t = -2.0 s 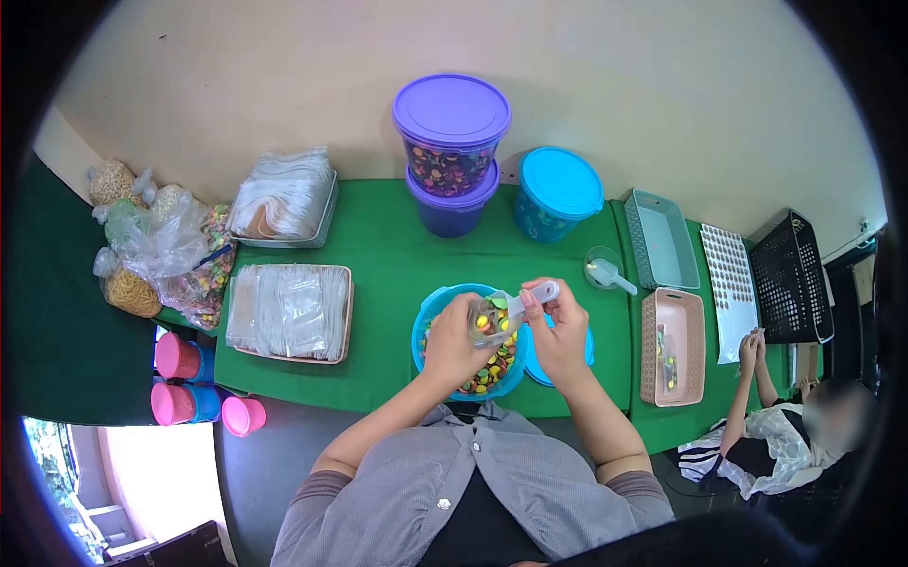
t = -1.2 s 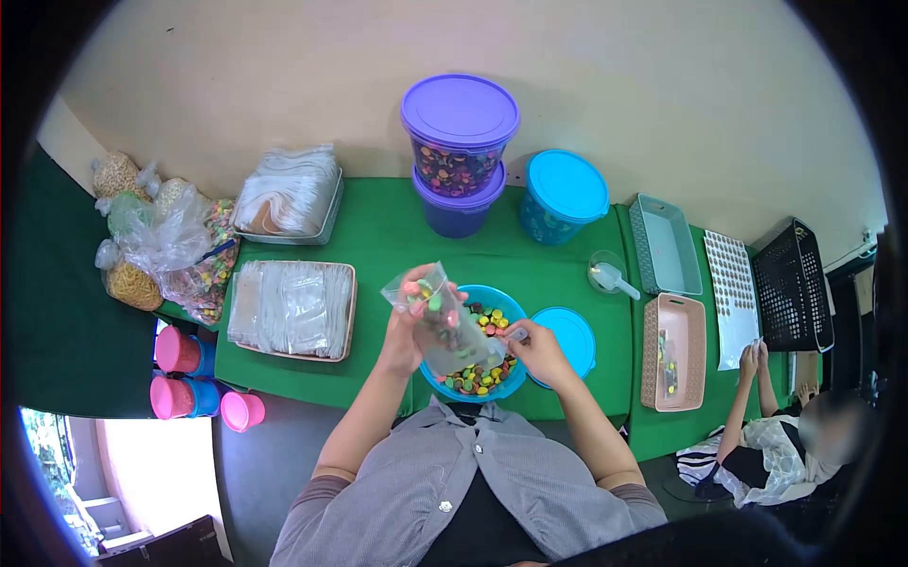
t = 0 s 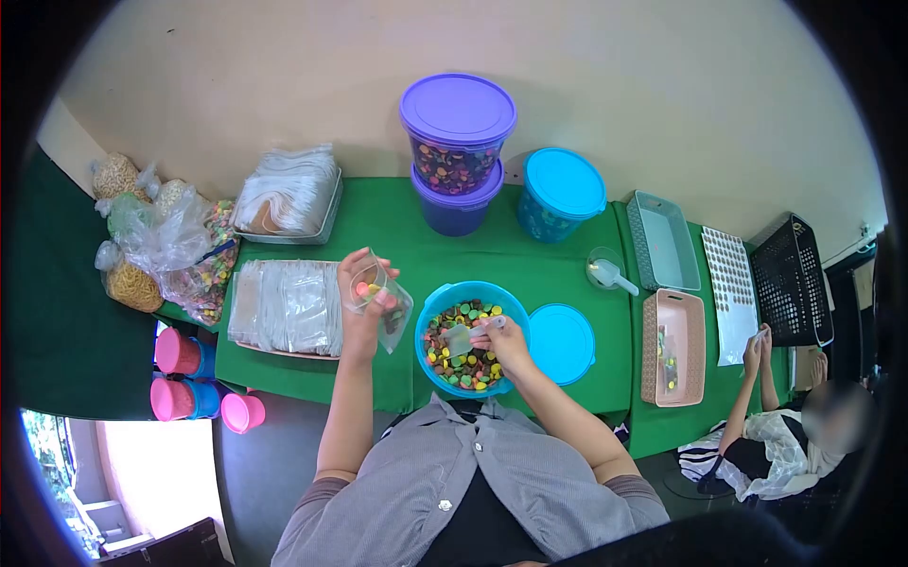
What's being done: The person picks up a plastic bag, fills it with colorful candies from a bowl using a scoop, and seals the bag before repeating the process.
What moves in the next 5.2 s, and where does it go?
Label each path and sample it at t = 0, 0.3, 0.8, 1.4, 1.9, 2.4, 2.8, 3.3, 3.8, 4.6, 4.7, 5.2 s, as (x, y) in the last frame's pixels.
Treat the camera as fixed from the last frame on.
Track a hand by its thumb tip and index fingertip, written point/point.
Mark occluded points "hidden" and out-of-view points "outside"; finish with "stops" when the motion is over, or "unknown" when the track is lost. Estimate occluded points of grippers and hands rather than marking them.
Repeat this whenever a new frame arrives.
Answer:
translucent plastic scoop: (467, 336) (462, 330) (529, 302) (516, 308) hidden hidden hidden (484, 349) stops
clear zip bag: (379, 298) (380, 302) (452, 320) (446, 322) (468, 358) (483, 353) (492, 360) (681, 335) (666, 361) stops
left hand: (395, 292)/(366, 253) (401, 305)/(376, 260) (462, 340)/(455, 292) (447, 312)/(437, 292) (472, 348)/(468, 309) (478, 335)/(480, 334) (474, 336)/(479, 328) (415, 301)/(430, 297) (329, 305)/(340, 299) (316, 340)/(309, 321) (319, 342)/(310, 322) (299, 344)/(303, 331)
right hand: (486, 320)/(481, 322) (488, 317)/(481, 318) (576, 286)/(566, 285) (553, 298)/(551, 296) (486, 335)/(490, 332) (489, 336)/(487, 332) (516, 334)/(505, 335) (698, 348)/(697, 343) (655, 339)/(681, 341) (376, 336)/(374, 316) (372, 340)/(370, 328) (448, 325)/(454, 314)

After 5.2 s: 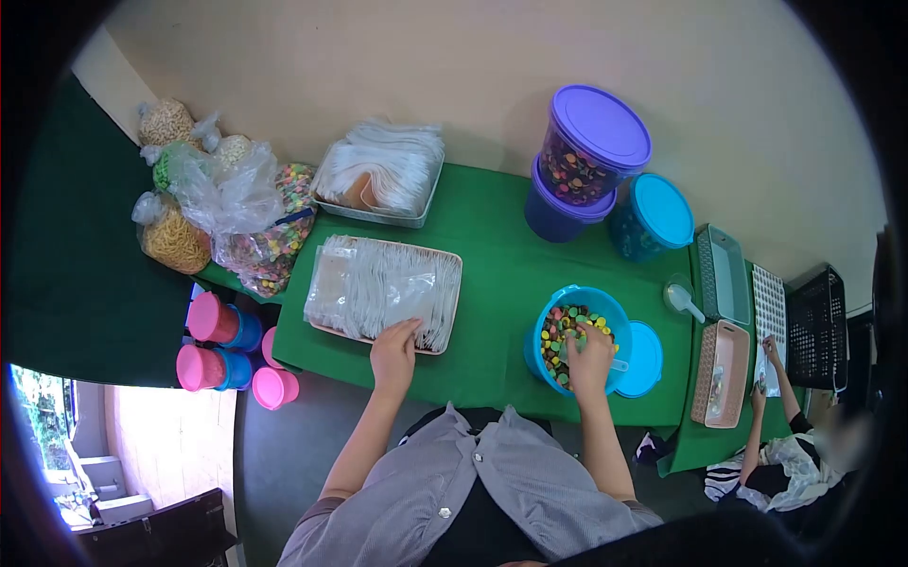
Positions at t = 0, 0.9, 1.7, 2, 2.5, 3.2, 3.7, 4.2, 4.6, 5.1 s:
translucent plastic scoop: (613, 363) (613, 363) (613, 363) (610, 356) (606, 345) (575, 359) (613, 345) (584, 310) (584, 314) (594, 314)
clear zip bag: (410, 299) (582, 340) (625, 353) (615, 370) (542, 323) (545, 324) stops
left hand: (411, 337)/(418, 323) (590, 349)/(577, 316) (626, 362)/(638, 324) (637, 367)/(622, 342) (561, 324)/(545, 307) (557, 327)/(548, 310) (557, 324)/(551, 308) stops
right hand: (575, 334)/(581, 324) (628, 344)/(630, 329) (646, 355)/(645, 337) (611, 392)/(611, 344) (616, 358)/(617, 347) (589, 381)/(593, 364) (626, 348)/(632, 344) (603, 332)/(598, 322) (594, 327)/(589, 321) (597, 304)/(596, 309)

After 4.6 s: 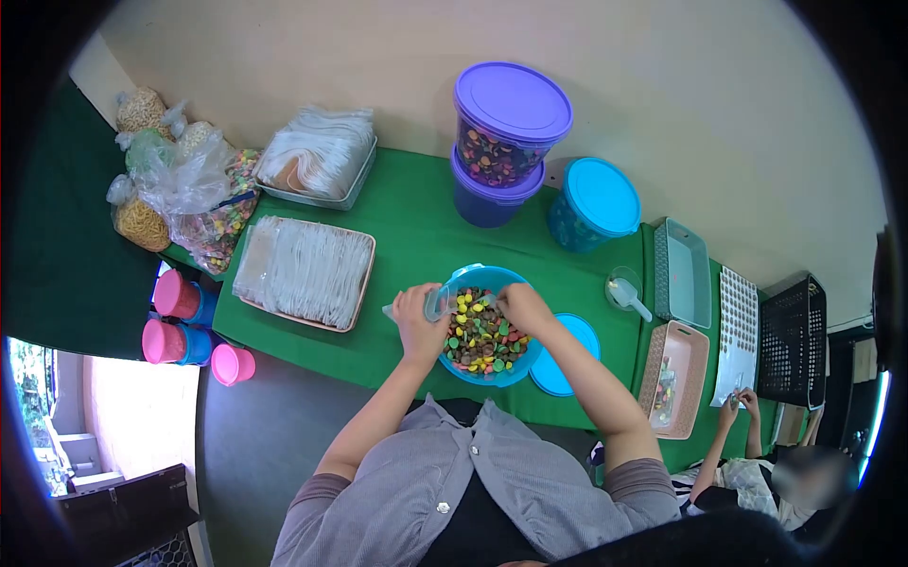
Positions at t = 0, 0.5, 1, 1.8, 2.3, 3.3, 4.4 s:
translucent plastic scoop: (492, 301) (503, 301) (495, 314) (516, 314) (555, 307) (556, 294) (477, 323)
clear zip bag: (437, 303) (436, 303) (434, 303) (407, 291) (487, 323) (475, 301) (416, 291)
left hand: (445, 306)/(436, 290) (443, 303)/(435, 290) (443, 305)/(434, 291) (429, 287)/(404, 264) (490, 347)/(483, 298) (503, 315)/(481, 285) (434, 284)/(409, 258)
right hand: (503, 315)/(500, 309) (506, 290)/(508, 297) (502, 301)/(497, 303) (549, 302)/(539, 307) (601, 291)/(592, 289) (591, 292)/(591, 279) (506, 303)/(495, 308)

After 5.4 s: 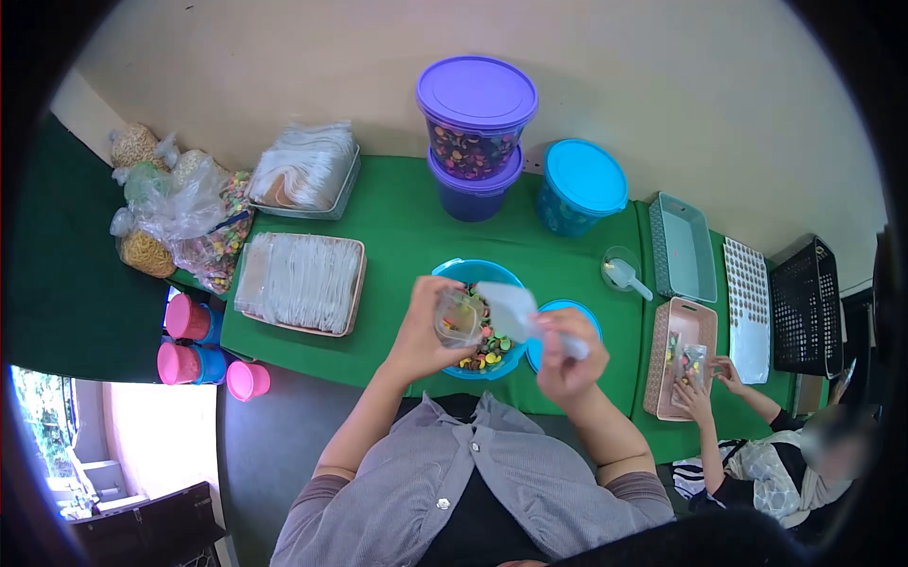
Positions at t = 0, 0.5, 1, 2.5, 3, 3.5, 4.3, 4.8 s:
translucent plastic scoop: (519, 313) (483, 331) stops
clear zip bag: (458, 318) (455, 344) (492, 376) (487, 340) (491, 337) (539, 298) (679, 351) (676, 363)
clear zip bag: hidden hidden hidden hidden hidden hidden (331, 274) (360, 266)
left hand: (472, 337)/(453, 284) (411, 298)/(438, 279) (477, 333)/(475, 324) (438, 302)/(467, 295) (492, 333)/(497, 323) (468, 314)/(474, 301) (348, 304)/(331, 288) (346, 289)/(346, 288)
right hand: (545, 333)/(546, 320) (519, 316)/(524, 301) (491, 339)/(489, 331) (525, 336)/(517, 348) (525, 331)/(516, 352) (565, 321)/(558, 319) (671, 325)/(685, 323) (491, 278)/(494, 259)

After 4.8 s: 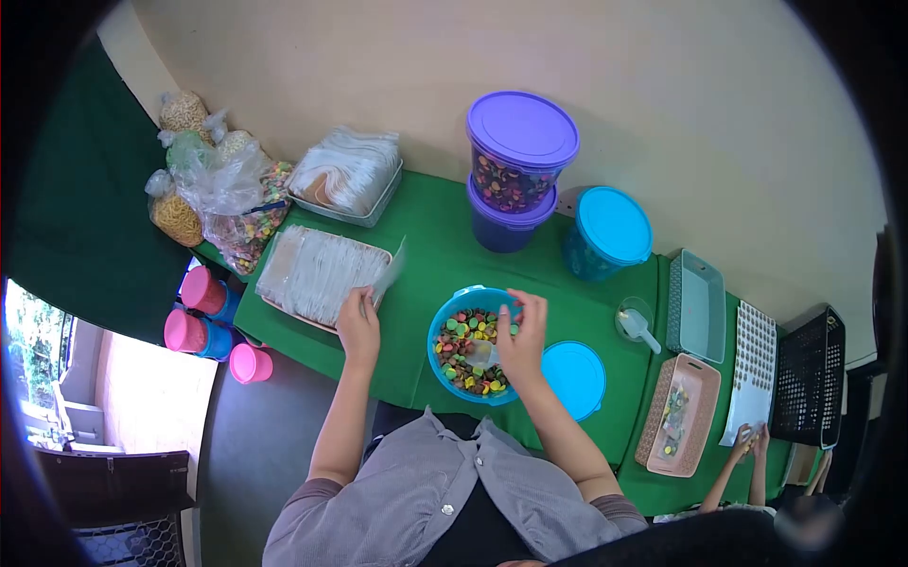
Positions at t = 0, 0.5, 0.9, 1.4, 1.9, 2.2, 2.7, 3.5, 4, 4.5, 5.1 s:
translucent plastic scoop: (485, 354) (485, 354) (485, 354) hidden hidden hidden hidden (477, 307) (488, 320) (490, 335) (492, 327)
clear zip bag: (387, 275) (478, 341) (477, 333) (435, 319) (473, 348) (486, 372) (466, 357) (414, 312) (433, 313) stops
left hand: (370, 295)/(370, 294) (460, 330)/(446, 280) (476, 344)/(466, 319) (493, 360)/(501, 340) (498, 378)/(502, 335) (494, 381)/(499, 348) (483, 366)/(472, 342) (432, 315)/(418, 297) (445, 313)/(431, 300) stops
right hand: (510, 308)/(516, 291) (483, 343)/(481, 338) (515, 341)/(521, 334) (503, 362)/(504, 350) (496, 357)/(501, 360) (495, 361)/(506, 366) (465, 387)/(474, 322) (507, 320)/(499, 302) (493, 325)/(493, 325) (490, 342)/(488, 339) (502, 313)/(495, 320)

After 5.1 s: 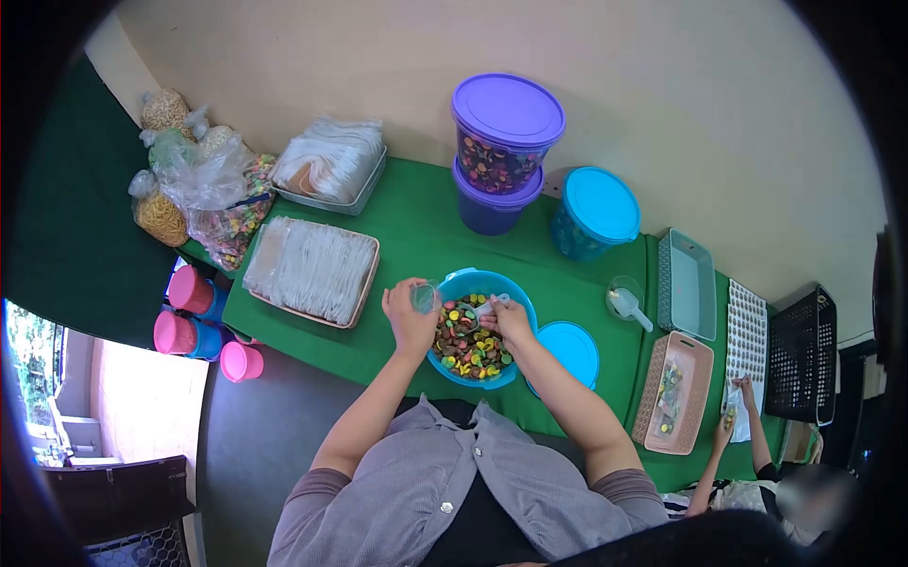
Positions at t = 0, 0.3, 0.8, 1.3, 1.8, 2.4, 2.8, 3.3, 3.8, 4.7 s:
translucent plastic scoop: (482, 310) (487, 314) (555, 300) (538, 299) (531, 304) (508, 305) (512, 299) (513, 307) (509, 333) (476, 303)
clear zip bag: (424, 298) (400, 291) (479, 313) (494, 314) (502, 318) (492, 319) (493, 315) (484, 312) (453, 293) (501, 339)
left hand: (436, 297)/(421, 284) (418, 286)/(396, 271) (496, 332)/(489, 289) (510, 339)/(497, 287) (512, 339)/(500, 295) (504, 337)/(496, 293) (507, 342)/(491, 283) (502, 331)/(486, 288) (450, 285)/(441, 242) (500, 326)/(501, 320)
right hand: (492, 295)/(486, 303) (513, 297)/(502, 303) (604, 284)/(592, 280) (585, 282)/(575, 281) (555, 284)/(551, 286) (523, 291)/(522, 292) (528, 297)/(532, 288) (526, 316)/(532, 305) (515, 333)/(517, 331) (515, 328)/(512, 325)

